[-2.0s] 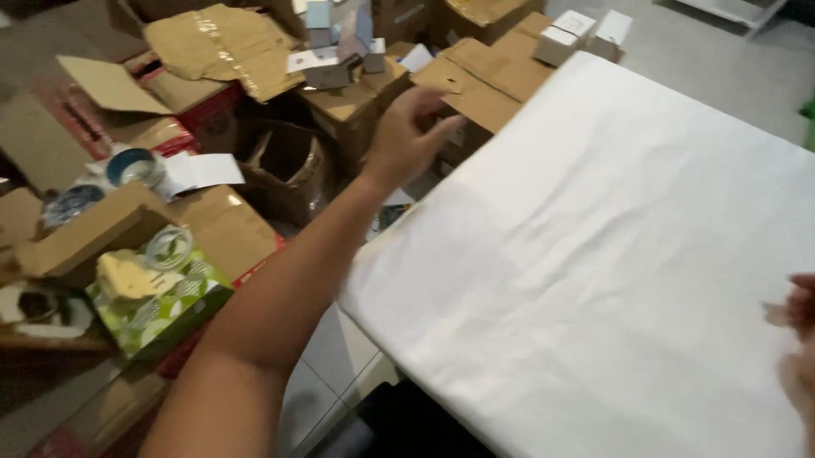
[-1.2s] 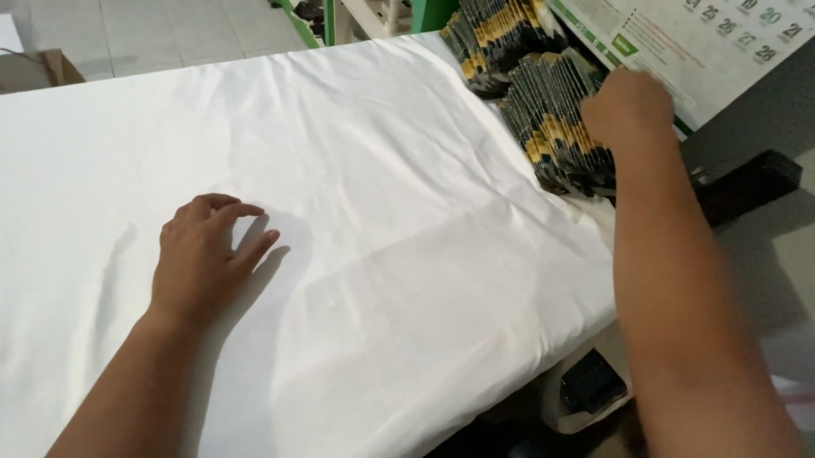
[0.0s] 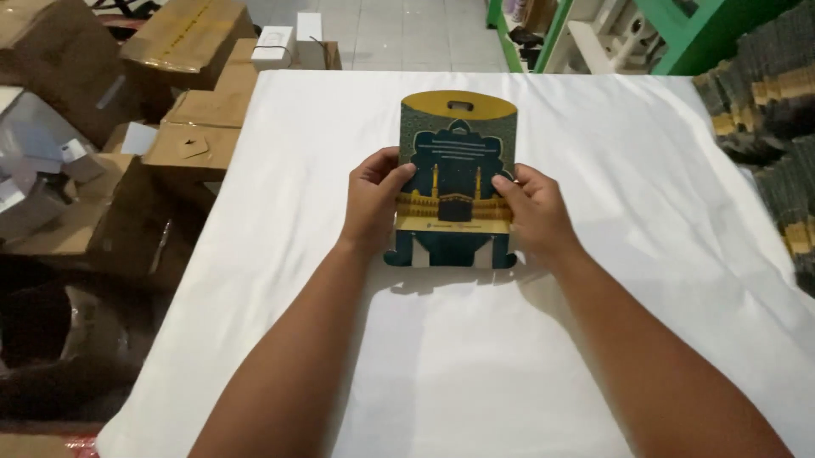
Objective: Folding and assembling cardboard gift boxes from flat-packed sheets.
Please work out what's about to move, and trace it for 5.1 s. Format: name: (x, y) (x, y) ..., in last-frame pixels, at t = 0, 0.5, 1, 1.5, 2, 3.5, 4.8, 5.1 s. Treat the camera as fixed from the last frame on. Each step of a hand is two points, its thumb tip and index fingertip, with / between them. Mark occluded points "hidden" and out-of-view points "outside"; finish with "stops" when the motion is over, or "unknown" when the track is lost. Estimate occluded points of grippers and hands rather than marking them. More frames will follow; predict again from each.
green and gold cardboard gift box: (455, 181) (483, 203) (473, 158) (467, 166) (491, 185) (496, 206) (494, 195) (496, 193)
left hand: (418, 166)/(420, 154) (403, 189)/(395, 128) (440, 175)/(437, 141) (474, 203)/(425, 134) (476, 215)/(412, 137) (504, 253)/(505, 190) (491, 234)/(486, 195) (492, 240)/(491, 206)
right hand: (497, 175)/(486, 183) (498, 193)/(501, 177) (498, 187)/(495, 163) (481, 225)/(510, 147) (508, 189)/(515, 165) (490, 259)/(545, 189) (502, 211)/(507, 202) (498, 221)/(499, 205)

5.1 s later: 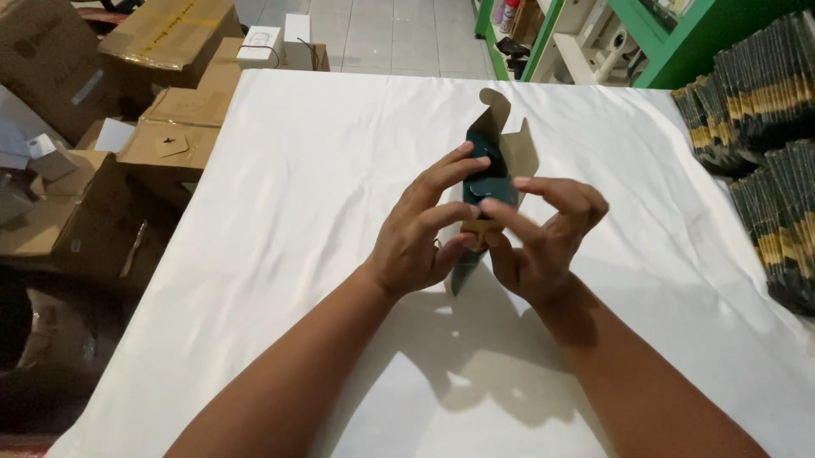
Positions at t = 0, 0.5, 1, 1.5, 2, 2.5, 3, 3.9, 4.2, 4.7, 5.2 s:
green and gold cardboard gift box: (484, 193) (473, 193) (483, 195) (481, 195) (477, 193) (481, 172) (489, 177) (488, 190) (488, 191) (483, 191) (466, 179)
left hand: (480, 241)/(479, 206) (463, 236)/(445, 171) (471, 236)/(456, 178) (484, 242)/(487, 201) (481, 241)/(483, 214) (474, 227)/(457, 189) (444, 198)/(437, 189) (470, 210)/(464, 194) (471, 211)/(464, 191) (476, 216)/(471, 187) (464, 201)/(468, 185)
right hand: (486, 222)/(487, 206) (478, 248)/(509, 209) (511, 191)/(503, 172) (504, 220)/(514, 200) (504, 223)/(491, 204) (477, 249)/(472, 203) (494, 221)/(508, 184) (486, 186)/(494, 200) (489, 192)/(496, 206) (479, 205)/(488, 207) (488, 191)/(484, 163)

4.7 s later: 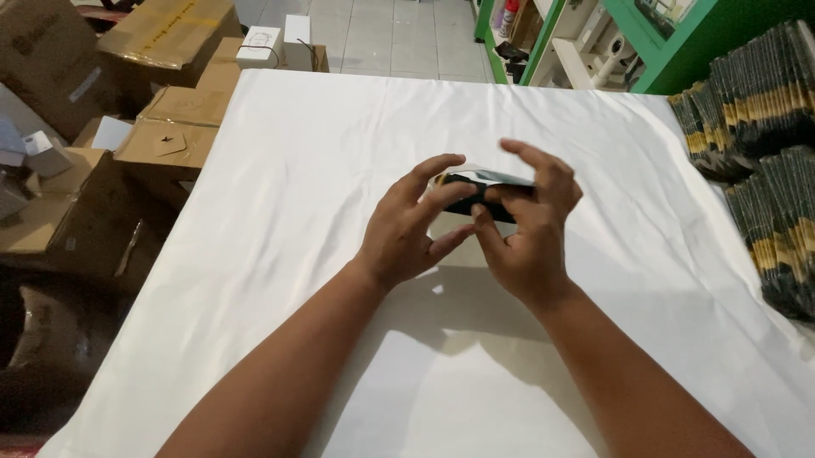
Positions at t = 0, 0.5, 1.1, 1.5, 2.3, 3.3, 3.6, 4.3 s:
green and gold cardboard gift box: (481, 193) (464, 182) (460, 197) (459, 188) (459, 177) (493, 223) (480, 207) (479, 203)
left hand: (474, 218)/(470, 189) (463, 203)/(466, 187) (474, 215)/(467, 192) (466, 198)/(452, 194) (433, 183)/(416, 146) (488, 283)/(496, 234) (478, 257)/(474, 211) (479, 252)/(474, 219)
right hand: (478, 207)/(486, 210) (486, 193)/(483, 165) (485, 194)/(482, 199) (474, 212)/(483, 184) (498, 205)/(530, 151) (538, 186)/(536, 175) (505, 213)/(497, 157) (500, 188)/(505, 182)

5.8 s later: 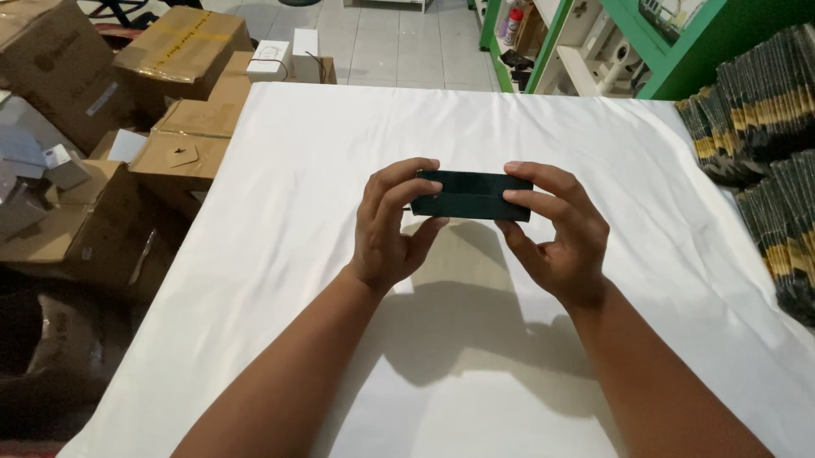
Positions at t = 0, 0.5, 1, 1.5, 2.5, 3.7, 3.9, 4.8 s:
green and gold cardboard gift box: (471, 196) (456, 139) (509, 175) (478, 205) (464, 207) (471, 212) (471, 209) (474, 216)
left hand: (451, 212)/(437, 183) (441, 189)/(404, 148) (474, 221)/(429, 154) (486, 254)/(452, 169) (478, 231)/(456, 181) (451, 208)/(455, 194) (449, 204)/(445, 191) (464, 276)/(473, 170)
right hand: (497, 214)/(511, 191) (485, 240)/(503, 221) (542, 181)/(564, 158) (567, 176)/(535, 154) (493, 201)/(497, 179) (492, 212)/(501, 184) (504, 205)/(515, 186) (521, 229)/(529, 158)

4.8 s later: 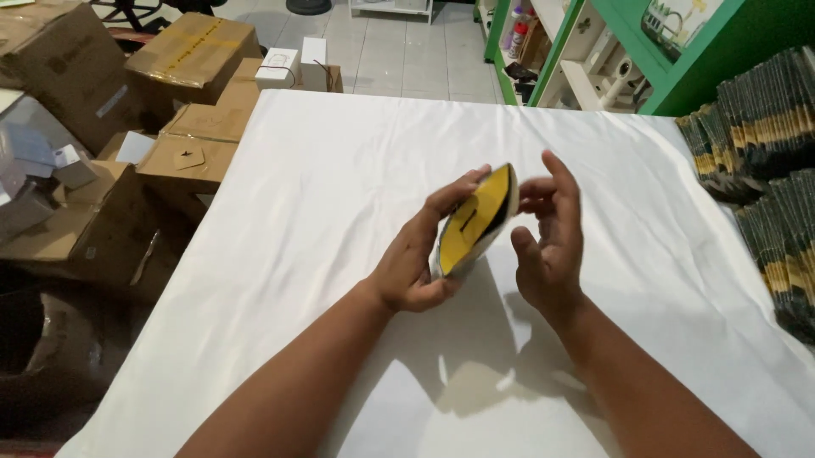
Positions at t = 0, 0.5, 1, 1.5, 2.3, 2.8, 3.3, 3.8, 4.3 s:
green and gold cardboard gift box: (476, 224) (481, 220) (490, 225) (482, 226) (481, 229) (466, 232) (476, 235) (474, 220) (469, 200)
left hand: (466, 283)/(476, 179) (457, 222)/(454, 197) (449, 210)/(450, 179) (455, 212)/(437, 183) (479, 229)/(467, 194) (475, 239)/(459, 202) (454, 237)/(458, 197) (456, 204)/(407, 173) (476, 215)/(478, 213)
right hand: (522, 238)/(531, 169) (518, 210)/(532, 192) (533, 199)/(539, 190) (526, 207)/(494, 200) (519, 197)/(491, 202) (486, 210)/(490, 203) (505, 158)/(511, 117) (495, 226)/(488, 213) (510, 217)/(509, 201)

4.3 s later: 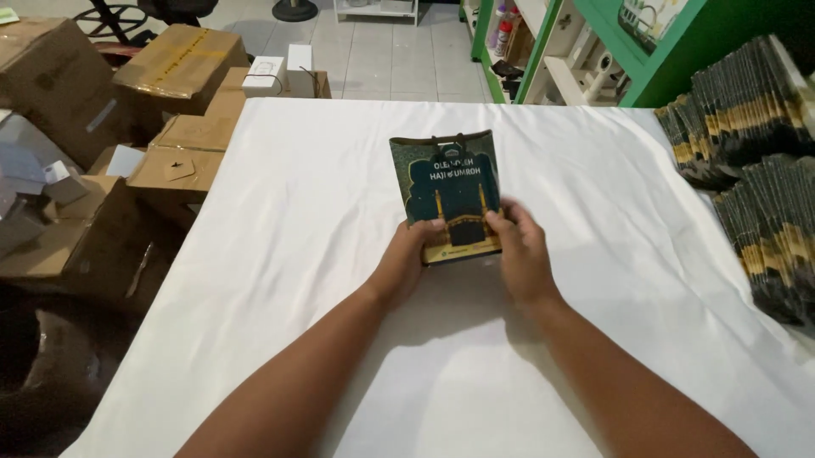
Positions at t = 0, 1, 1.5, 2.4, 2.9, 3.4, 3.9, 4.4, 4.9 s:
green and gold cardboard gift box: (450, 198) (176, 122) (16, 339) hidden hidden hidden hidden hidden hidden
green and gold cardboard gift box: hidden hidden hidden hidden hidden outside (467, 143) (415, 200) (454, 154)
left hand: (455, 213)/(459, 210) (130, 171)/(113, 140) (13, 363)/outside (413, 261)/(410, 245) (448, 274)/(448, 260) (461, 266)/(458, 254) (379, 201)/(403, 178) (377, 194)/(387, 185) (346, 194)/(360, 162)
right hand: (489, 213)/(490, 197) (523, 215)/(501, 219) unknown

